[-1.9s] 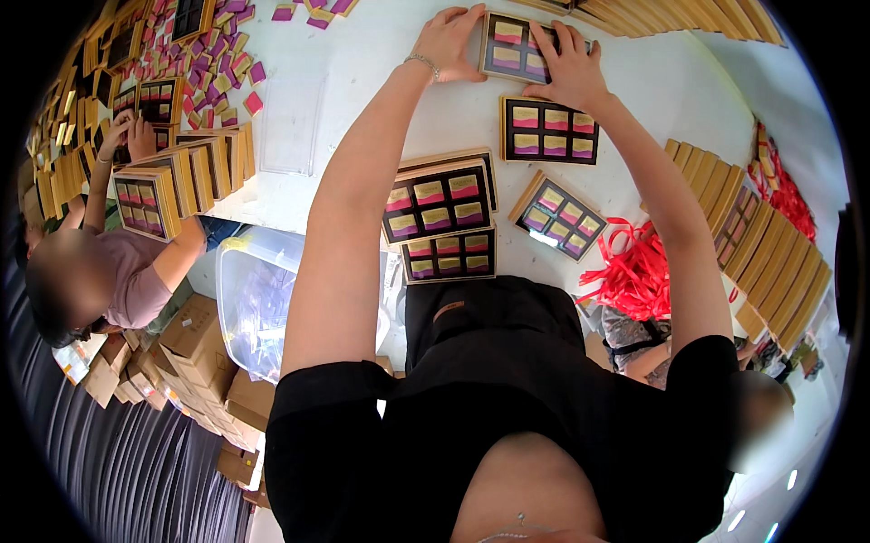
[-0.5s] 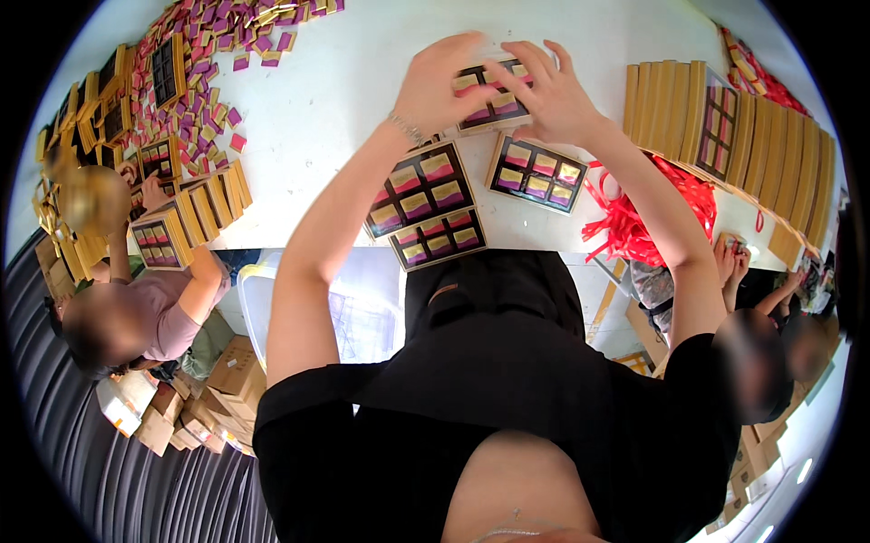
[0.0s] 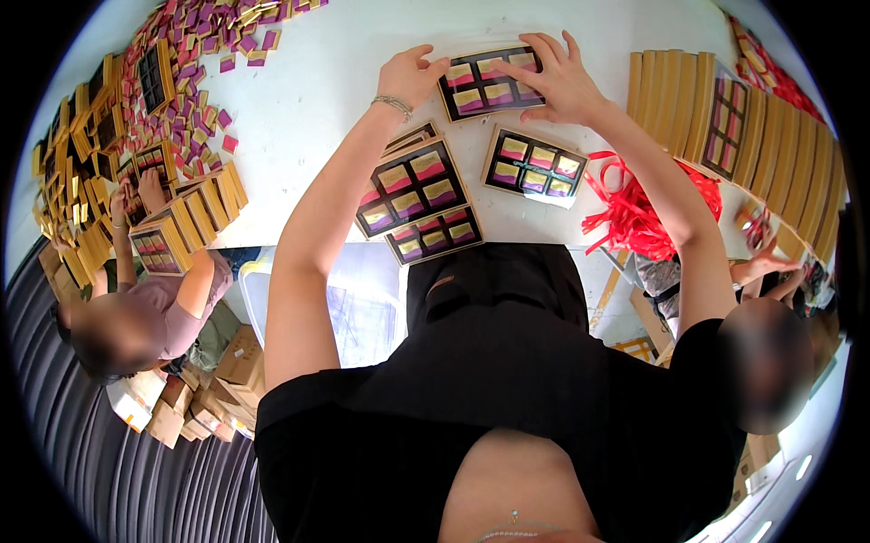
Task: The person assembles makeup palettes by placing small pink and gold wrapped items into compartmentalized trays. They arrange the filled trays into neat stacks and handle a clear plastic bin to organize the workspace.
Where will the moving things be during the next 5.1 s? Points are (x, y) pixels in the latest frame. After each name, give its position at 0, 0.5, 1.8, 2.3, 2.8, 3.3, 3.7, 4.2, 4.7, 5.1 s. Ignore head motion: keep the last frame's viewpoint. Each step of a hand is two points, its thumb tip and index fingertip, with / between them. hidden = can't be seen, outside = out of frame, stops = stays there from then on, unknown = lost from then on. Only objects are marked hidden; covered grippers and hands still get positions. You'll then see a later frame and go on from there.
filled gold palette tray: (492, 83) (494, 80) hidden (399, 167) (399, 167) hidden hidden hidden hidden hidden
small stack of filled palette trays: (409, 186) (409, 186) (396, 155) (390, 145) (390, 145) (568, 47) outside outside outside hidden
filled gold palette tray: (434, 233) (434, 233) (434, 233) (432, 227) (390, 98) (591, 52) outside outside outside hidden
filled gold palette tray: (536, 166) (536, 166) (536, 166) (536, 166) (536, 166) (536, 166) (536, 166) (536, 166) (600, 59) outside
left hand: (448, 61)/(427, 47) (454, 62)/(444, 57) (359, 160)/(364, 142) (422, 238)/(393, 228) (335, 138)/(336, 134) (554, 29)/(531, 16) outside (474, 118)/(448, 108) (560, 31)/outside (400, 165)/(379, 150)
right hand: (527, 111)/(494, 63) (510, 117)/(487, 68) (434, 131)/(440, 106) (447, 235)/(468, 208) (427, 79)/(486, 16) (603, 86)/(582, 67) outside (608, 104)/(599, 98) (614, 106)/(624, 100) (708, 12)/outside

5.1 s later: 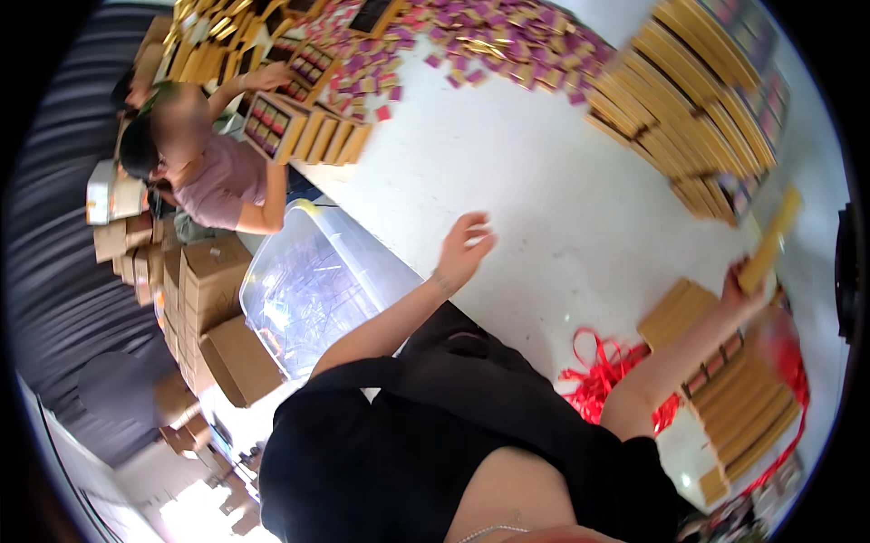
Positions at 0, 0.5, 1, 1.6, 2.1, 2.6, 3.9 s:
filled gold palette tray: (769, 242) (753, 200) (753, 204) hidden hidden hidden hidden
tall stack of filled palette trays: (306, 134) (306, 134) (306, 134) (306, 134) (314, 131) (405, 127) (798, 214)
large block of stacked filled trays: (687, 109) (687, 109) (695, 99) (717, 146) (717, 146) (717, 146) (744, 136)
left hand: (492, 238)/(485, 217) (559, 57)/(562, 55) (605, 62)/(616, 71) (586, 158)/(581, 129) (283, 132)/(307, 124) (382, 133)/(398, 122) (750, 26)/(747, 32)
right hand: (765, 275)/(759, 258) (764, 209)/(763, 214) (757, 235)/(748, 225) (767, 282)/(773, 276) (299, 98)/(317, 105) (427, 112)/(430, 105) (796, 134)/(817, 136)

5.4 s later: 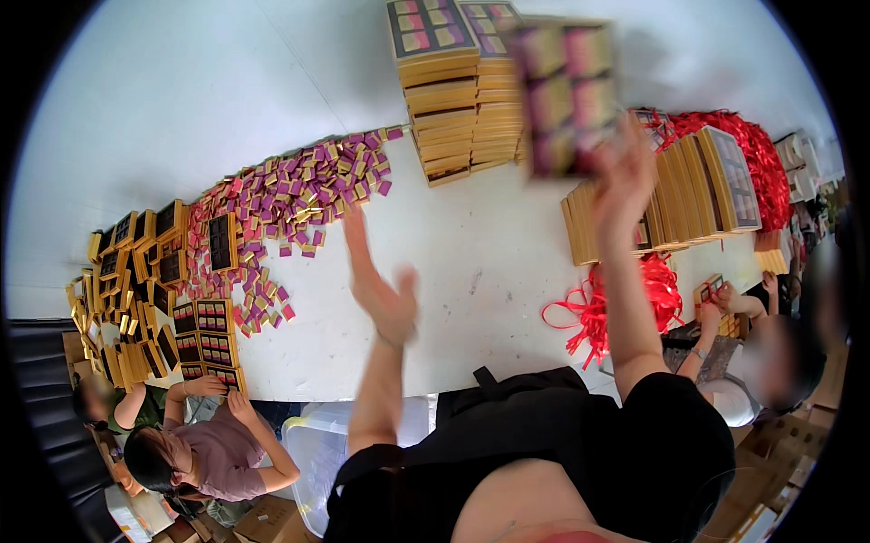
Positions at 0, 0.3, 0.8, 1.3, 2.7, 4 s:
tall stack of filled palette trays: hidden (561, 77) (563, 77) (573, 93) hidden hidden
large block of stacked filled trays: (459, 92) (485, 85) (487, 94) (483, 122) (604, 116) (585, 98)
filled gold palette tray: (568, 98) (556, 30) (565, 36) hidden hidden hidden
left hand: (406, 256)/(349, 216) (397, 10)/(409, 19) (398, 12)/(399, 17) (390, 126)/(409, 134) (536, 107)/(552, 112) (536, 129)/(518, 135)
right hand: (595, 147)/(603, 117) (581, 43)/(576, 44) (587, 39)/(579, 37) (573, 156)/(571, 164) (614, 148)/(607, 134) (588, 134)/(566, 124)

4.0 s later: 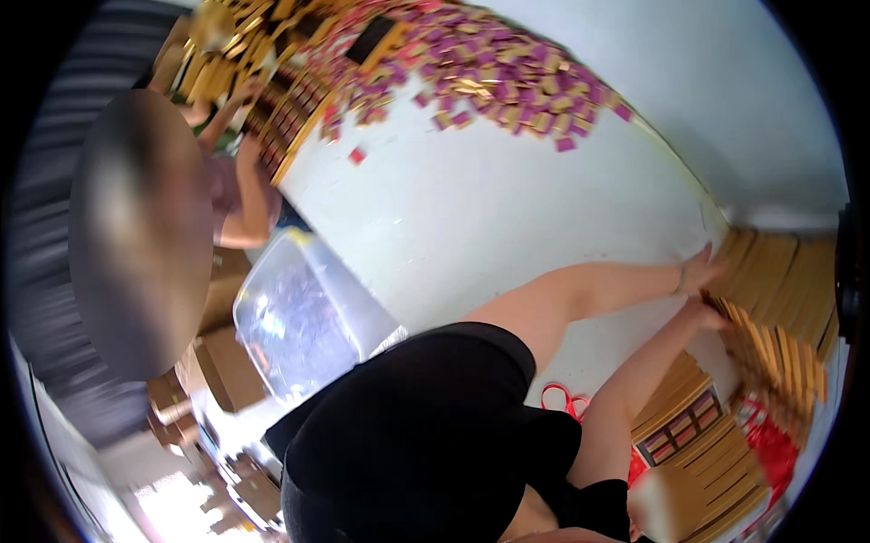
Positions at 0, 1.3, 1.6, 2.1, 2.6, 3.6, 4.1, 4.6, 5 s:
clear plastic bin: (310, 319) (301, 325) (301, 320) (314, 292) stops
empty brown and gold tray: (375, 41) (375, 41) (375, 41) (375, 41) (375, 41) (573, 294) (562, 259) (545, 189) (556, 202)
empty brown and gold tray: hidden hidden hidden (309, 21) (309, 21) (516, 194) (482, 245) (507, 237) (507, 237)
left hand: (723, 265)/(706, 242) (382, 345)/(373, 320) (380, 348)/(371, 322) (354, 246)/(352, 231) (345, 40)/(333, 29) (491, 245)/(504, 246) (473, 269)/(503, 257) (480, 120)/(491, 94) outside
right hand: (742, 328)/(741, 290) (502, 292)/(515, 268) (502, 293)/(515, 269) (505, 303)/(518, 277) (467, 214)/(479, 188) (593, 306)/(608, 300) (562, 237)/(600, 232) (552, 183)/(575, 160) outside

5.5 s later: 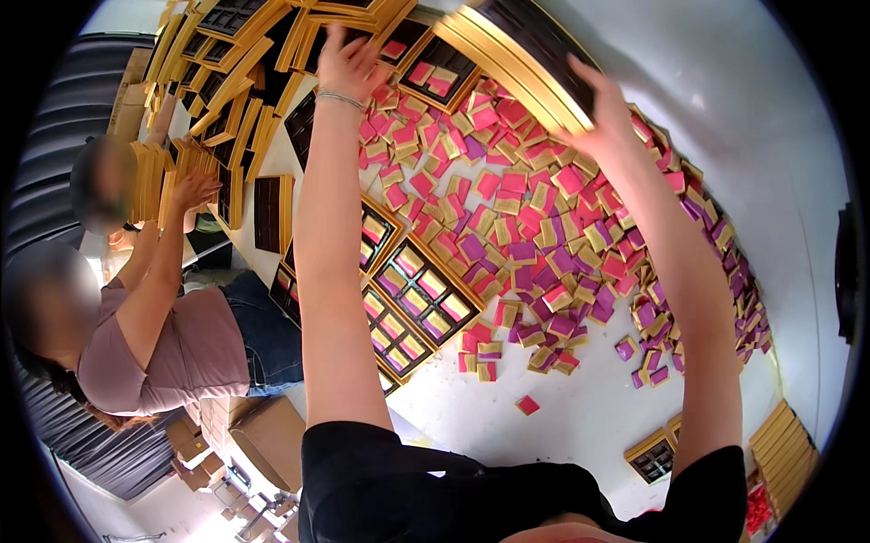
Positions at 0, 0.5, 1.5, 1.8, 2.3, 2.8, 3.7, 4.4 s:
stack of empty brown and gold trays: (523, 61) (631, 156) outside (743, 464) (748, 460) (710, 449) (701, 459) (681, 474)
stack of empty brown and gold trays: (356, 14) outside outside (705, 308) (725, 451) stops
empty brown and gold tray: hidden hidden (394, 91) (608, 324) (657, 378) (631, 411) (609, 467) (611, 472)
left hand: (335, 27)/(360, 42) outside/(333, 15) (419, 104)/(389, 72) (619, 365)/(625, 310) (650, 386)/(658, 363) (629, 417)/(635, 383) (617, 483)/(644, 466) (616, 487)/(643, 464)
right hand: (569, 54)/(549, 62) (688, 171)/(659, 153) (602, 52)/outside (723, 499)/(772, 494) (754, 466)/(760, 453) (716, 466)/(720, 455) (677, 464)/(696, 455) (666, 477)/(686, 472)

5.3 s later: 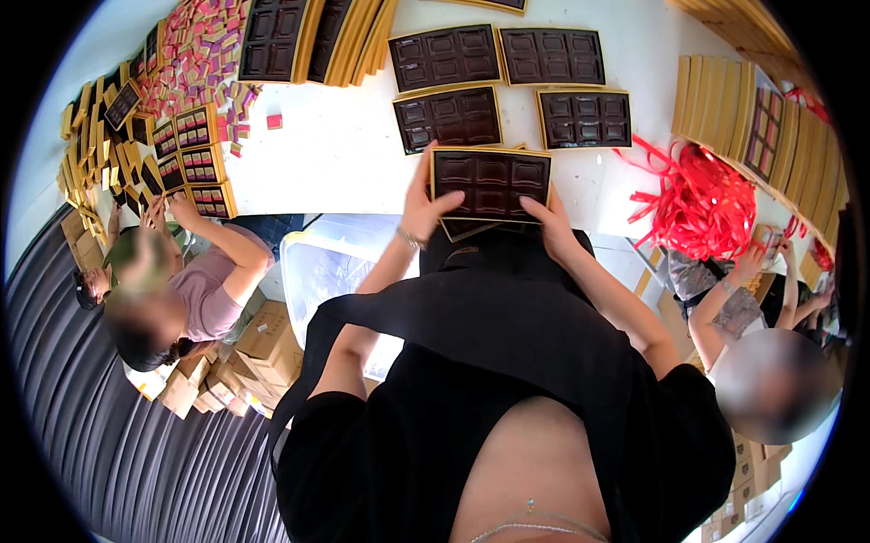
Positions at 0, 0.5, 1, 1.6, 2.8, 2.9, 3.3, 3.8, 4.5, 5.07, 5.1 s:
empty brown and gold tray: (489, 185) (607, 191) (650, 133) (623, 15) (632, 22) stops
empty brown and gold tray: hidden hidden (346, 166) (357, 152) stops
empty brown and gold tray: hidden hidden hidden hidden (385, 235) (382, 217) (391, 202) stops
tall stack of empty gold trays: (310, 38) (310, 38) (310, 38) (313, 22) (337, 38) (337, 38) (274, 20) (243, 21) outside outside outside
empty brown and gold tray: hidden hidden hidden hidden hidden hidden (348, 27) (319, 1) outside outside outside
left hand: (460, 194)/(440, 150) (488, 206)/(487, 161) (366, 193)/(351, 169) (325, 58)/(252, 34) (321, 165)/(304, 142) (312, 98)/(260, 70) (292, 54)/(232, 16) (268, 48)/(220, 23) unknown
right hand: (522, 196)/(521, 165) (626, 216)/(631, 199) (679, 164)/(690, 149) (588, 4)/outside (416, 255)/(371, 216) (406, 241)/(364, 204) (391, 214)/(356, 166) (375, 14)/outside unknown

